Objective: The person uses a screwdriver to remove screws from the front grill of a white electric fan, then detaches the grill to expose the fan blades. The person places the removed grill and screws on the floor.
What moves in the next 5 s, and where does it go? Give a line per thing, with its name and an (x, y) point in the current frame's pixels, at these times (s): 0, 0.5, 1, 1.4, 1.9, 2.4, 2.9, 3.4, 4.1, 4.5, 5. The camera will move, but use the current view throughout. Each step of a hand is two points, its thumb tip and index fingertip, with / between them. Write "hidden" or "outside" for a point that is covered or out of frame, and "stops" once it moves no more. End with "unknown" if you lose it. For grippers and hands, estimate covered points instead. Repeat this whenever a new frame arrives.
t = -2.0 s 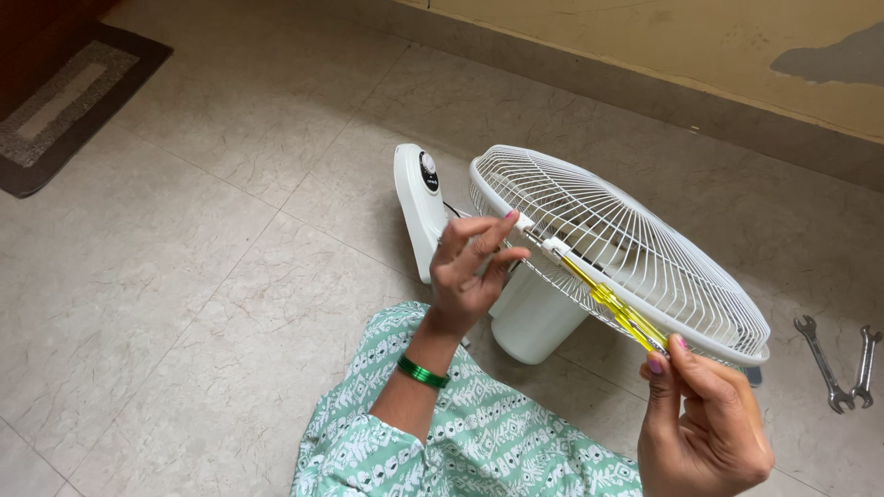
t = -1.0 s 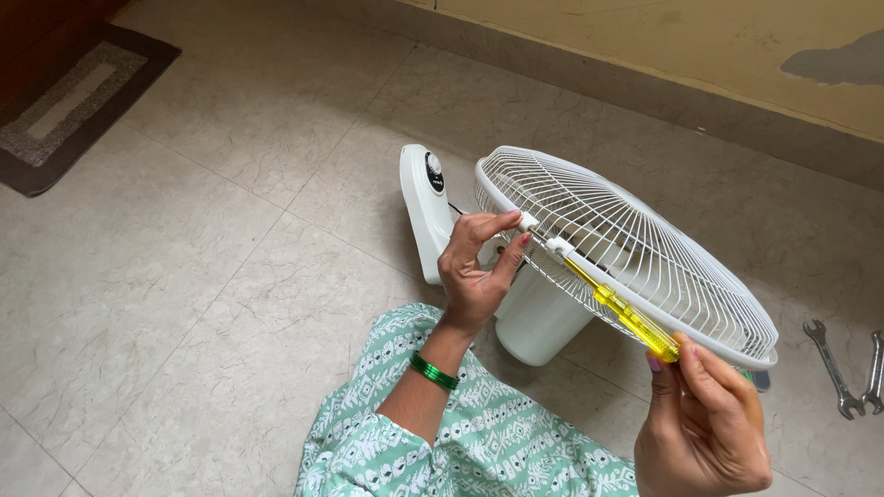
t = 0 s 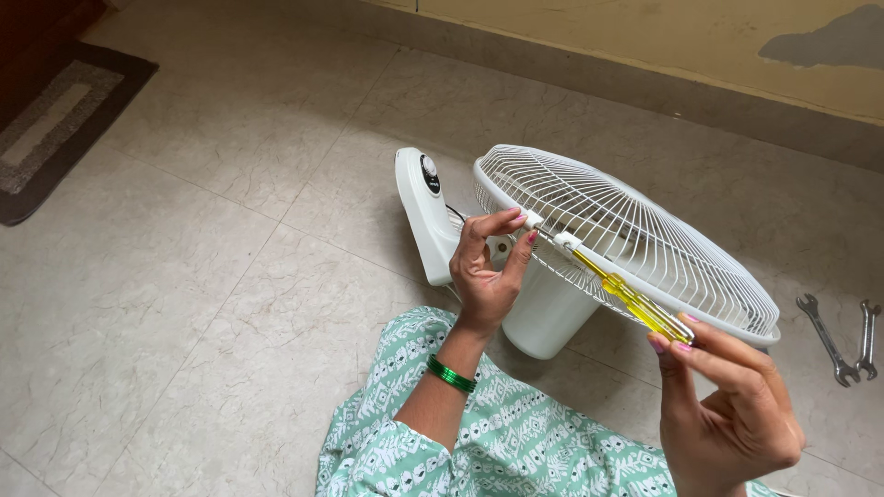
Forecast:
yellow screwdriver: (633, 298) (628, 290) (616, 286) (611, 277) (607, 281) (611, 288) (615, 280) (611, 281) (654, 341) (647, 371) (691, 454)
white plastic grill ring: (622, 276) (613, 268) (606, 265) (601, 262) (603, 262) (599, 263) (602, 263) (604, 262) (611, 289) (604, 303) (619, 300)
long metal screw: hidden hidden hidden hidden hidden hidden hidden hidden hidden (572, 294) (612, 377)
left hand: (532, 238)/(519, 214) (529, 239)/(513, 218) (522, 236)/(508, 219) (522, 236)/(508, 225) (563, 266)/(564, 240) (568, 262)/(593, 261) (522, 233)/(484, 190) (473, 214)/(452, 190) (464, 211)/(444, 192) (448, 212)/(436, 197) (418, 222)/(404, 212)
right hand: (667, 336)/(688, 341) (671, 325)/(683, 310) (646, 319)/(655, 304) (639, 310)/(644, 296) (623, 331)/(631, 316) (655, 318)/(648, 293) (647, 317)/(647, 289) (648, 335)/(635, 305) (683, 383)/(695, 382) (666, 410)/(686, 410) (712, 494)/outside

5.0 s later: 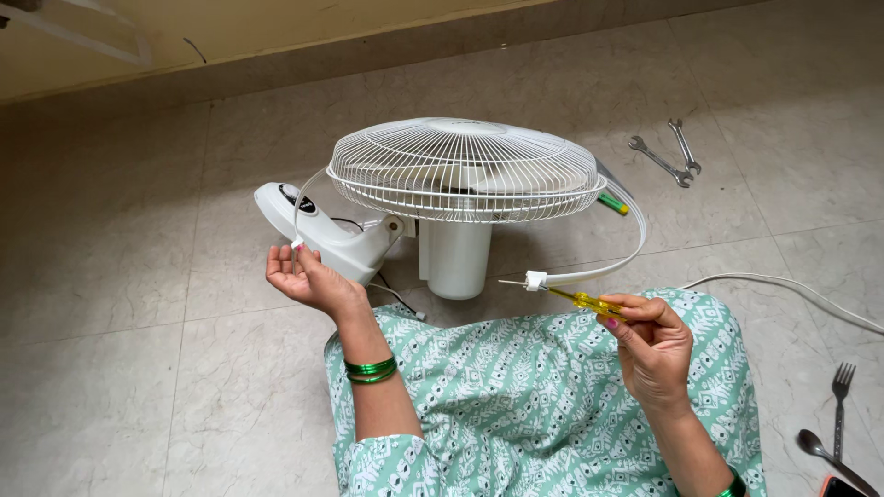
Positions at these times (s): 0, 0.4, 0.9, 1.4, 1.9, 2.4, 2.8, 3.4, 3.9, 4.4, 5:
yellow screwdriver: (588, 302) (585, 323) (585, 334) (648, 354) (628, 329) (579, 351) (593, 333) (616, 331) (635, 301) (715, 268) (687, 258)
white plastic grill ring: (486, 221) (486, 237) (499, 253) (498, 254) (505, 254) (491, 250) (503, 241) (505, 229) (474, 134) (686, 120) (651, 126)
long metal screw: (512, 282) (508, 298) (509, 309) (491, 309) hidden hidden hidden hidden hidden hidden hidden
left hand: (298, 248)/(281, 247) (299, 262)/(264, 266) (539, 317)/(529, 284) (498, 303)/(516, 288) (524, 327)/(544, 314) (542, 327)/(550, 313) (435, 271)/(437, 257) (333, 255)/(329, 256) (277, 211)/(273, 205) (588, 243)/(586, 231) (652, 257)/(641, 256)
right hand: (614, 321)/(624, 315) (607, 341)/(618, 334) (609, 354)/(621, 350) (676, 321)/(653, 322) (606, 291)/(612, 292) (560, 322)/(569, 303) (569, 321)/(582, 295) (591, 325)/(604, 291) (609, 298)/(629, 259) (691, 265)/(699, 237) (668, 252)/(676, 223)

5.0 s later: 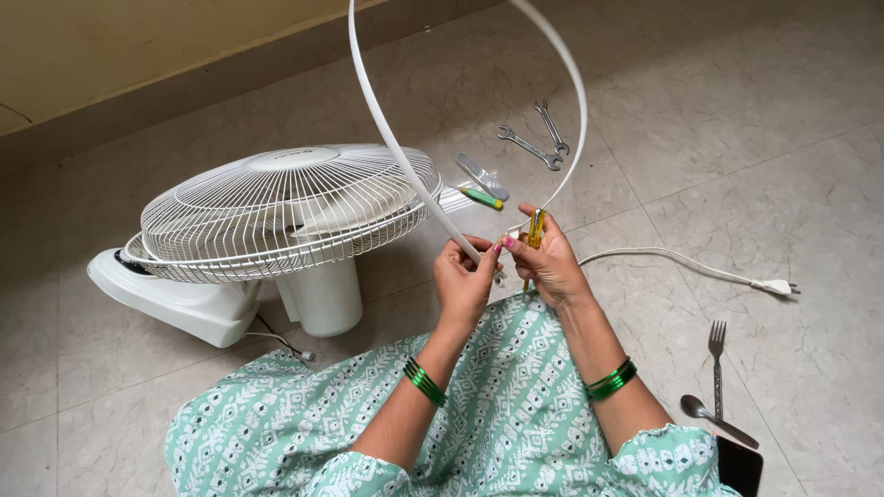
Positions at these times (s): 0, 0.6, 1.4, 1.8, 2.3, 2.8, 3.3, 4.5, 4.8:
yellow screwdriver: (533, 242) hidden hidden hidden (667, 208) (639, 210) (580, 225) (466, 266) (448, 281)
white plastic grill ring: (468, 117) (429, 115) (481, 107) (541, 119) (546, 126) (562, 133) (563, 133) (535, 161) (535, 161)
green and yellow pen-shaped tool: (481, 197) (481, 197) (539, 127) (621, 150) (660, 197) stops
flat blue-grey case: (482, 177) (482, 177) (554, 114) (645, 145) (688, 204) (699, 205) stops
larger steel spanner: (529, 148) (529, 148) (567, 101) (657, 139) (705, 193) stops
smaller steel spanner: (551, 127) (551, 127) (573, 96) (669, 132) (718, 181) stops
long metal screw: hidden hidden (508, 199) (523, 217) (520, 224) (573, 253) (566, 245) stops
left hand: (498, 248)/(490, 248) (489, 196)/(488, 191) (501, 187)/(496, 186) (515, 202)/(509, 202) (514, 209)/(504, 209) (497, 211)/(490, 215) (491, 233)/(488, 224) unknown
right hand: (509, 241)/(522, 207) (496, 216)/(487, 190) (542, 135)/(550, 126) (626, 161)/(637, 153) (666, 212)/(679, 204) (628, 213)/(631, 197) (577, 233)/(573, 222) (460, 271)/(459, 258) (452, 288)/(445, 277)

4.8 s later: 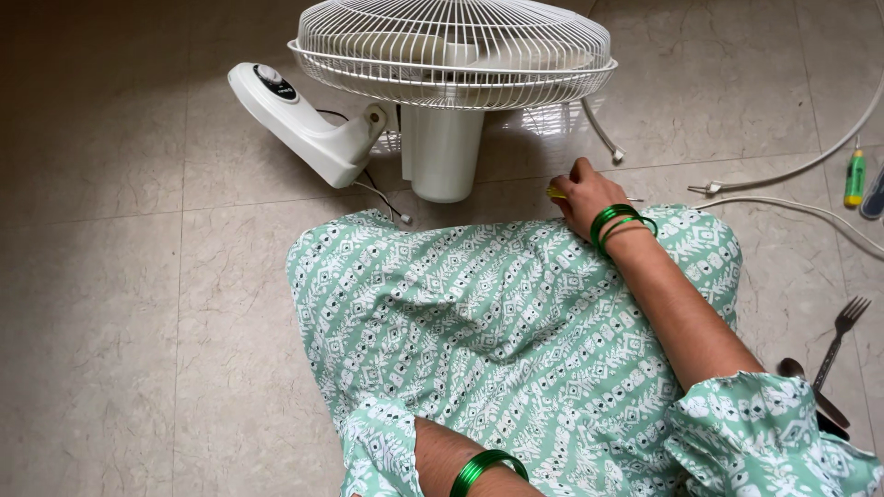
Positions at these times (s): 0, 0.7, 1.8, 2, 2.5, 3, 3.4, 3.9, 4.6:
white plastic grill ring: (739, 58) (735, 40) (861, 23) (849, 18) (843, 0) outside outside outside outside
long metal screw: (698, 189) (698, 189) hidden hidden (833, 224) (804, 237) (703, 106) (735, 98) hidden
right hand: (560, 202)/(555, 188) (602, 143)/(630, 116) (695, 135)/(704, 121) (694, 135)/(700, 118) (719, 128)/(712, 112) (736, 120)/(717, 110) (730, 228)/(716, 214) (745, 227)/(729, 214) (690, 117)/(690, 92)

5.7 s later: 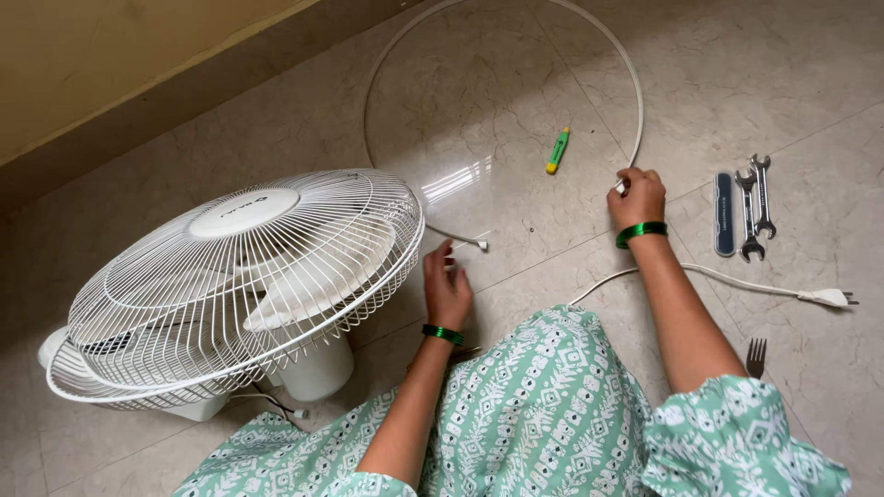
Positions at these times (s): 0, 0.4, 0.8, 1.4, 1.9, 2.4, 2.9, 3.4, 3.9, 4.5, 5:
white plastic grill ring: (503, 113) (479, 138) (479, 139) (481, 145) (477, 141) (491, 153) stops
green and yellow pen-shaped tool: (558, 150) (558, 150) (558, 150) (558, 150) (558, 150) (558, 150) (558, 150) (552, 134) (756, 201) (820, 255) hidden
long metal screw: hidden (527, 244) (526, 247) (535, 243) (534, 243) (532, 220) (651, 207) (667, 216) stops
white power cord with plug: (695, 268) (695, 268) (695, 268) (695, 268) (695, 268) (695, 268) (695, 268) (695, 268) (695, 268) (729, 292) (654, 349)
left hand: (461, 270)/(451, 241) (520, 253)/(519, 239) (509, 255)/(515, 248) (519, 246)/(518, 241) (512, 241)/(510, 232) (461, 235)/(460, 221) (504, 290)/(507, 267) (501, 296)/(504, 271) (496, 300)/(496, 273) (438, 428)/(430, 414) outside
right hand: (613, 187)/(621, 171) (545, 249)/(543, 229) (539, 255)/(539, 233) (543, 253)/(546, 236) (549, 248)/(558, 235) (532, 233)/(532, 225) (655, 214)/(655, 206) (522, 165)/(527, 152) (734, 221)/(734, 211) (855, 332)/(856, 315) outside

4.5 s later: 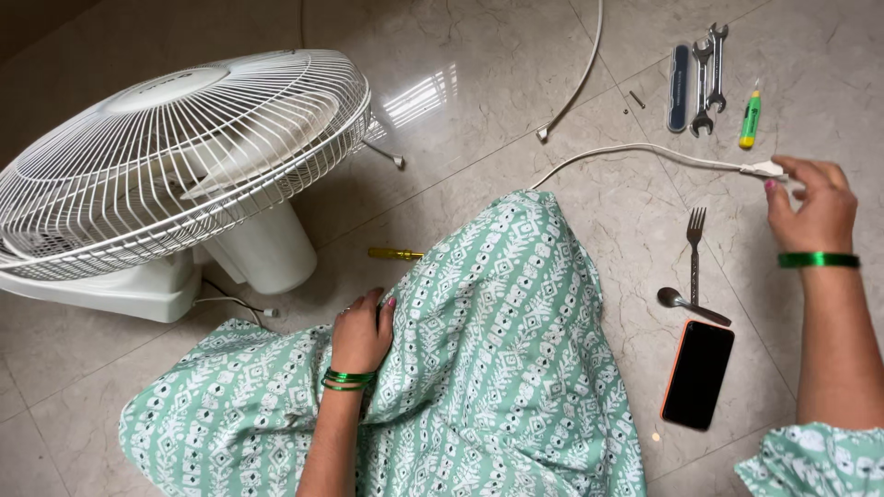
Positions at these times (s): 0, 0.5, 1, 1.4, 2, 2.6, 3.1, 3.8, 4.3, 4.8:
yellow screwdriver: (396, 254) (396, 254) (396, 254) (396, 254) (371, 268) (363, 268) (342, 339) (336, 300) (338, 311) (328, 327)
black phone with orange case: (698, 374) (680, 368) (633, 414) hidden hidden hidden hidden hidden hidden hidden
white power cord with plug: (656, 149) (577, 193) (577, 193) (577, 193) (336, 330) (327, 341) (310, 347) (280, 294) (286, 300) (264, 316)
left hand: (391, 299)/(384, 289) (437, 387)/(426, 392) (411, 410)/(408, 423) (276, 330)/(271, 324) (294, 315)/(275, 310) (280, 298)/(253, 291) (275, 301)/(252, 289) (233, 329)/(217, 327) (296, 306)/(296, 300) (281, 303)/(282, 287)
right hand: (773, 192)/(775, 175) (649, 374)/(715, 364) (619, 329)/(647, 311) (374, 277)/(361, 248) (394, 274)/(382, 255) (376, 276)/(372, 256) (355, 332)/(346, 320) (344, 303)/(336, 293) (332, 310)/(320, 306) (331, 322)/(316, 315)

